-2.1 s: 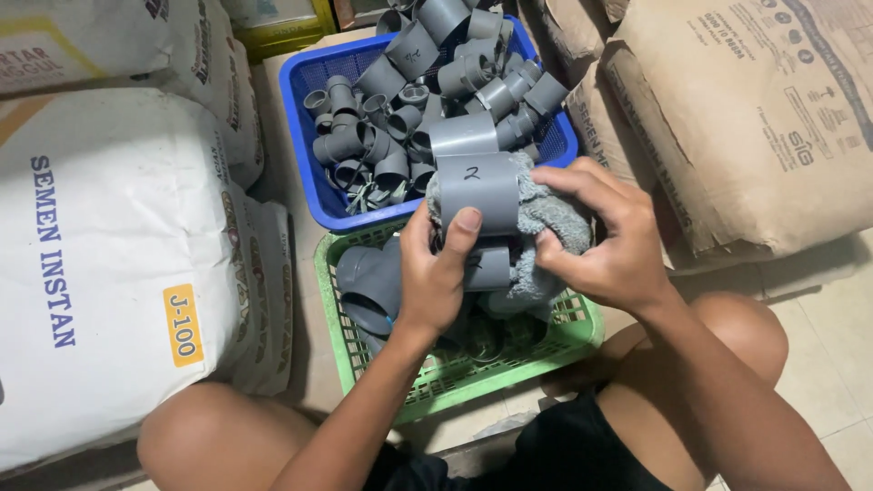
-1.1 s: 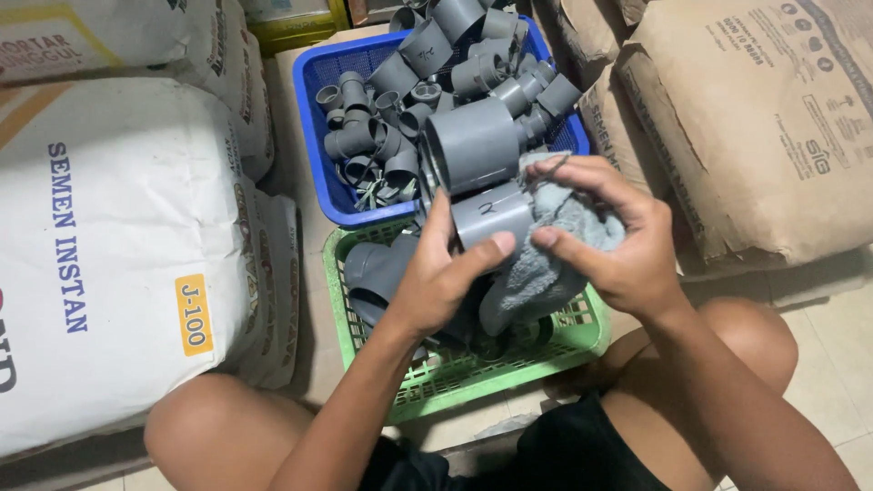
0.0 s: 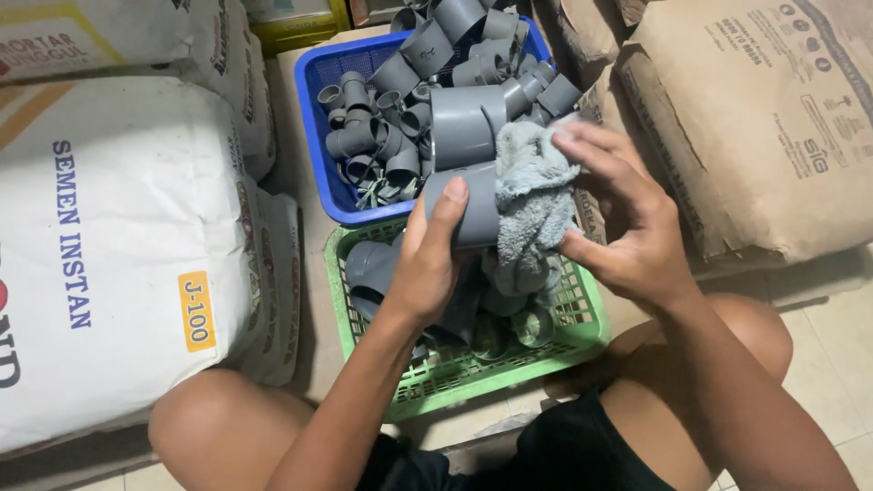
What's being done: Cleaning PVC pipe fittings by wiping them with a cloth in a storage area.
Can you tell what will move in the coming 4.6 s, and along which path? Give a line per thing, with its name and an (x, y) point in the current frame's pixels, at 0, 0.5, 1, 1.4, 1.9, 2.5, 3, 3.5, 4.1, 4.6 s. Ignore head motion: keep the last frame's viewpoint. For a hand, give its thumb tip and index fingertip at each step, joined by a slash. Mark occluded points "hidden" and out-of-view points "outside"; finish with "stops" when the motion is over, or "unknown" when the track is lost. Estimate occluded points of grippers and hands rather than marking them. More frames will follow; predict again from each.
string-tied bundle of gray PVC couplings: (464, 184) (475, 196) (465, 179) (456, 183) (464, 186) (490, 198) (460, 175) (465, 191) (470, 178) (486, 189)
gray-blue terry cloth: (532, 205) (530, 247) (534, 219) (530, 216) (536, 246) (559, 237) (531, 216) (525, 242) (541, 225) (556, 225)
left hand: (449, 190)/(481, 171) (492, 200)/(452, 180) (490, 186)/(471, 158) (482, 206)/(456, 168) (496, 216)/(467, 176) (528, 232)/(487, 185) (485, 201)/(470, 164) (504, 220)/(466, 185) (495, 219)/(469, 163) (540, 217)/(480, 175)
right hand: (553, 238)/(558, 143) (532, 258)/(508, 227) (567, 207)/(534, 145) (551, 227)/(531, 170) (566, 261)/(514, 202) (559, 233)/(527, 210) (554, 262)/(539, 209) (547, 284)/(498, 225) (537, 264)/(532, 163) (500, 257)/(532, 164)

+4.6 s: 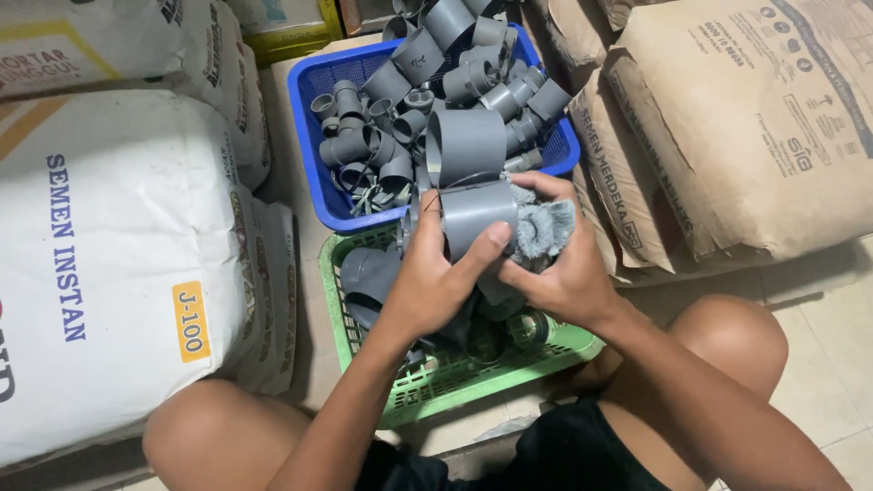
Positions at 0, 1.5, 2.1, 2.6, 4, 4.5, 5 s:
string-tied bundle of gray PVC couplings: (471, 198) (512, 250) (497, 242) (481, 245) (490, 215) (524, 245) (510, 236)
gray-blue terry cloth: (540, 232) (582, 241) (568, 228) (555, 235) (585, 201) (594, 177) (592, 182)
left hand: (519, 224)/(467, 185) (520, 301)/(480, 193) (524, 281)/(478, 176) (500, 269)/(475, 177) (506, 256)/(463, 167) (515, 278)/(503, 184) (526, 276)/(481, 177)
right hand: (487, 264)/(515, 173) (594, 194)/(574, 190) (546, 266)/(561, 192) (549, 245)/(559, 222) (579, 232)/(614, 186) (595, 224)/(619, 167) (586, 224)/(615, 176)

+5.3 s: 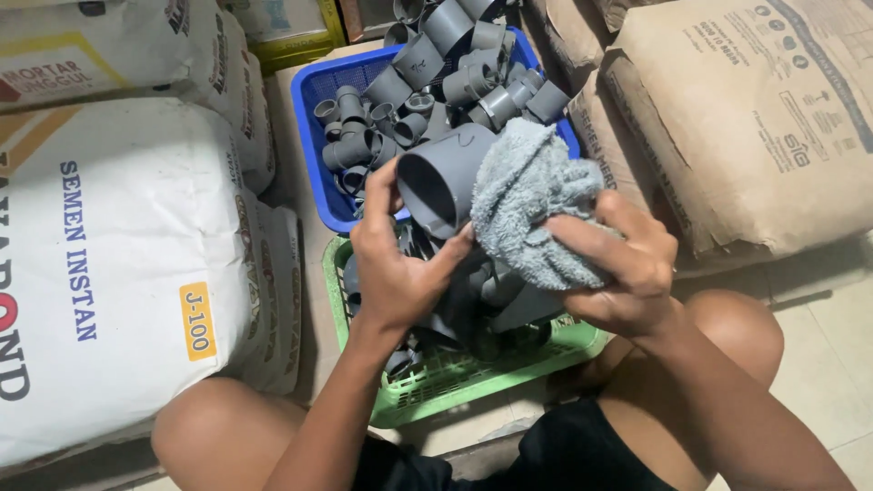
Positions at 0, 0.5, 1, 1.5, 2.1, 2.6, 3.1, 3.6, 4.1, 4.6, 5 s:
string-tied bundle of gray PVC couplings: (447, 207) (468, 220) (464, 219) (479, 222) (471, 221) (455, 223) (398, 219) (378, 226) (376, 250) (424, 204) (415, 178)
gray-blue terry cloth: (535, 211) (562, 195) (536, 201) (543, 180) (540, 182) (537, 192) (492, 244) (492, 245) (484, 230) (524, 213) (513, 208)
left hand: (480, 228)/(422, 158) (474, 230)/(443, 155) (422, 214)/(453, 153) (453, 219)/(474, 154) (525, 259)/(448, 157) (496, 224)/(452, 154) (376, 223)/(383, 143) (330, 263)/(334, 143) (179, 202)/(241, 125) (344, 199)/(310, 152) (352, 166)/(392, 132)
right hand: (550, 270)/(553, 217) (571, 247)/(580, 192) (517, 249)/(541, 151) (531, 222)/(547, 154) (541, 223)/(544, 161) (549, 259)/(565, 176) (520, 294)/(500, 236) (522, 272)/(492, 209) (494, 299)/(494, 195) (482, 270)/(509, 168) (482, 269)/(514, 160)

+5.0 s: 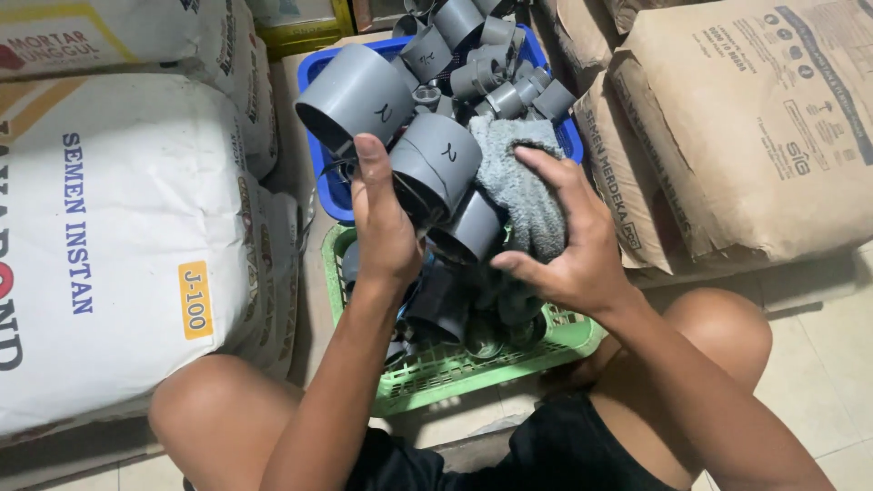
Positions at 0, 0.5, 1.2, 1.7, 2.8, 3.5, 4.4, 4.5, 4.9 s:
string-tied bundle of gray PVC couplings: (423, 164) (450, 179) (431, 202) (423, 191) (388, 193) (384, 192) (361, 198) (388, 204) (421, 200)
gray-blue terry cloth: (522, 198) (548, 201) (505, 207) (491, 194) (481, 212) (500, 230) (509, 226) (540, 193) (511, 220)
left hand: (361, 148)/(400, 116) (416, 190)/(458, 159) (377, 192)/(426, 173) (369, 185)/(418, 173) (287, 185)/(360, 142) (284, 166)/(346, 131) (277, 167)/(320, 128) (293, 170)/(355, 130) (359, 208)/(412, 175)
right hand: (488, 259)/(525, 149) (533, 275)/(561, 194) (506, 277)/(487, 226) (504, 270)/(473, 235) (492, 277)/(453, 236) (513, 284)/(473, 260) (537, 250)/(497, 222) (555, 241)/(538, 177) (505, 312)/(504, 224)

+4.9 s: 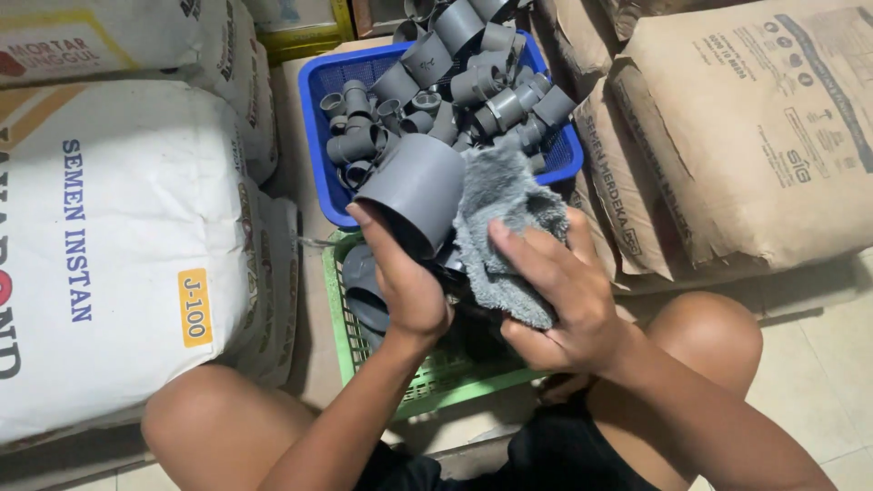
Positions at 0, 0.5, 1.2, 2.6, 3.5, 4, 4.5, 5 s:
string-tied bundle of gray PVC couplings: (416, 211) (444, 218) (429, 215) (512, 220) (425, 176) (409, 204) (369, 173) (354, 196)
gray-blue terry cloth: (505, 232) (524, 232) (507, 248) (547, 287) (491, 190) (562, 246) (433, 212) (473, 237)
left hand: (354, 220)/(408, 186) (384, 216)/(430, 169) (359, 223)/(404, 150) (528, 261)/(479, 167) (444, 198)/(414, 147) (352, 165)/(387, 137) (355, 196)/(387, 182) (258, 145)/(346, 114)
right hand: (500, 323)/(498, 236) (518, 322)/(513, 241) (497, 335)/(520, 229) (551, 239)/(556, 214) (503, 274)/(490, 219) (597, 217)/(582, 171) (454, 284)/(456, 217) (518, 254)/(486, 189)

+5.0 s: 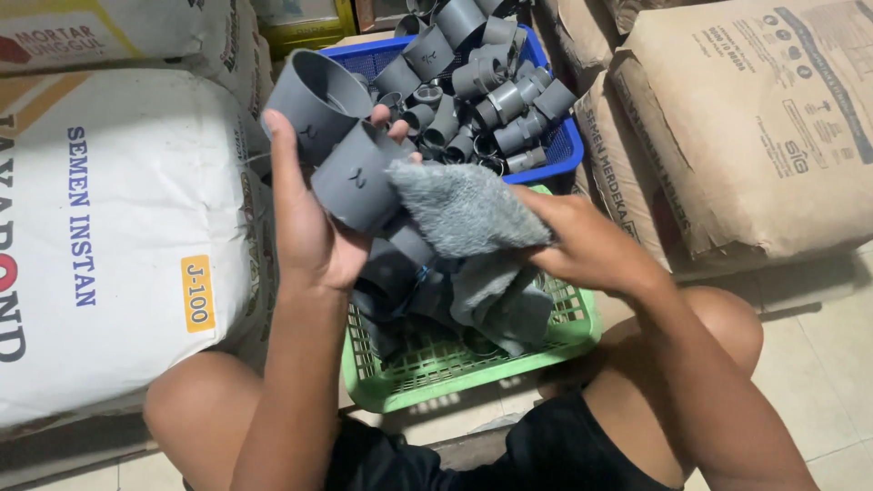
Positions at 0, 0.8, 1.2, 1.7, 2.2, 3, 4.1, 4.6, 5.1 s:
string-tied bundle of gray PVC couplings: (357, 177) (448, 204) (548, 196) (546, 178) (565, 137) (527, 178) (523, 168) (514, 187) (525, 198)
gray-blue terry cloth: (475, 225) (474, 223) (474, 223) (395, 155) (504, 186) (472, 253) (459, 214) (440, 202) (467, 216)
left hand: (264, 123)/(351, 95) (386, 151)/(415, 122) (481, 230)/(492, 221) (345, 138)/(389, 108) (535, 237)/(540, 222) (501, 237)/(520, 220) (438, 202)/(460, 180) (492, 212)/(490, 224) (488, 211)/(508, 208)
right hand: (518, 243)/(488, 177) (459, 314)/(463, 196) (606, 162)/(545, 151) (561, 158)/(558, 136) (567, 157)/(545, 141) (515, 192)/(519, 155) (528, 196)/(520, 167) (502, 240)/(518, 148) (502, 209)/(522, 156)

